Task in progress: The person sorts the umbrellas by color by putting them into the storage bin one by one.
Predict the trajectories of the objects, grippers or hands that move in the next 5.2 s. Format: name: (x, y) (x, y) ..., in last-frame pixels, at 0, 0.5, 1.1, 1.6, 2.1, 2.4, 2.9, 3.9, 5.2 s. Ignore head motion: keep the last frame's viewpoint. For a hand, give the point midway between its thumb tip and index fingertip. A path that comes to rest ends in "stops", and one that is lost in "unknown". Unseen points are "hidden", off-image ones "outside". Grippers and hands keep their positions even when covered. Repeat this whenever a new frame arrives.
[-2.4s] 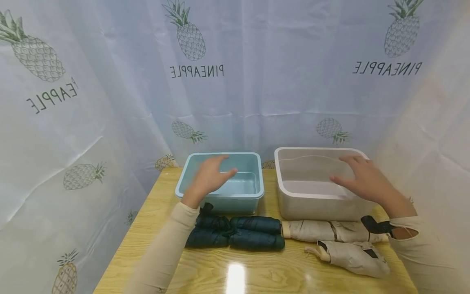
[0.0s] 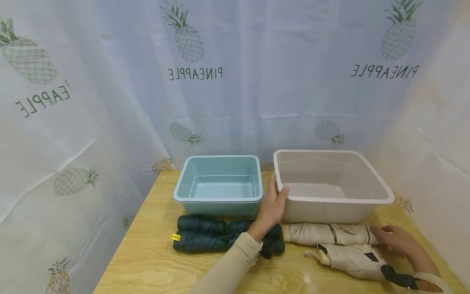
beige folded umbrella with dark trim: (356, 235) (355, 234) (355, 232) (357, 230) (361, 227) (366, 224) (362, 218) hidden (314, 168)

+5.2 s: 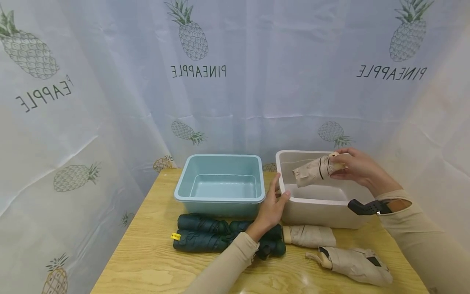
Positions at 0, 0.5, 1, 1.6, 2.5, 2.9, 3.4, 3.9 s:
beige folded umbrella with dark trim: (318, 169) (316, 169) (310, 172) (304, 177) (309, 182) (307, 191) stops
right hand: (332, 156) (327, 158) (320, 161) (314, 167) (323, 165) (326, 165) (326, 164) (333, 167)

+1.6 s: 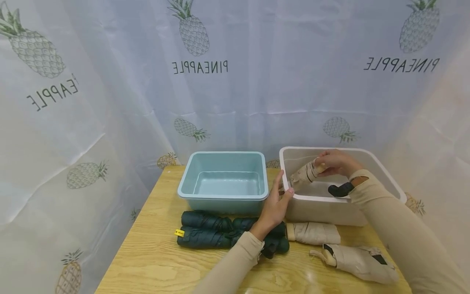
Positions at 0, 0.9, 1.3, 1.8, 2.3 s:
beige folded umbrella with dark trim: (306, 174) (312, 179) (310, 189) stops
right hand: (318, 164) (327, 162) (330, 162) (330, 161) (337, 164)

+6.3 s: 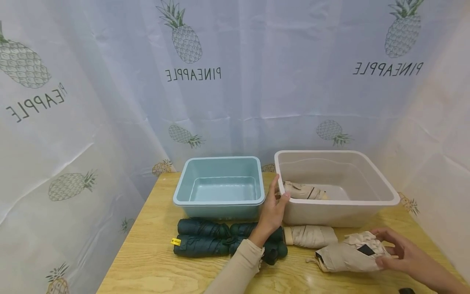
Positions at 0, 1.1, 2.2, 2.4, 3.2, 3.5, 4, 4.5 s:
beige folded umbrella with black patch: (352, 255) (352, 231) (345, 174) (338, 170) (312, 161) (306, 161) (299, 166) (298, 172)
right hand: (379, 246) (387, 223) (377, 173) (369, 168) (334, 153) (321, 150) (313, 155) (307, 163)

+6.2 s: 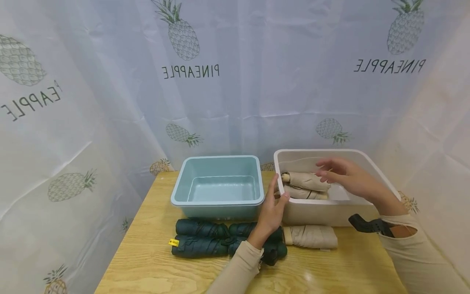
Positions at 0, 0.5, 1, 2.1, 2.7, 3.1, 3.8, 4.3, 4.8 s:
beige folded umbrella with flat cream handle: (310, 237) (310, 237) (310, 237) (309, 237) (310, 239) (312, 238) (313, 234) (318, 234) (325, 228)
right hand: (320, 171) (342, 205) (338, 226) (325, 241) (330, 246) (329, 242) (332, 233) (335, 234) (345, 229)

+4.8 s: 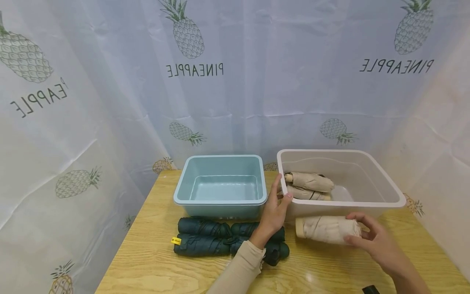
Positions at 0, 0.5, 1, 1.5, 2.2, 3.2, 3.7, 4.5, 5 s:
beige folded umbrella with flat cream handle: (328, 229) (342, 218) (351, 199) (351, 178) (334, 158) (306, 161) (303, 166) (305, 172) (305, 172)
right hand: (349, 231) (370, 218) (381, 198) (379, 177) (355, 152) (319, 150) (317, 157) (323, 158) (317, 162)

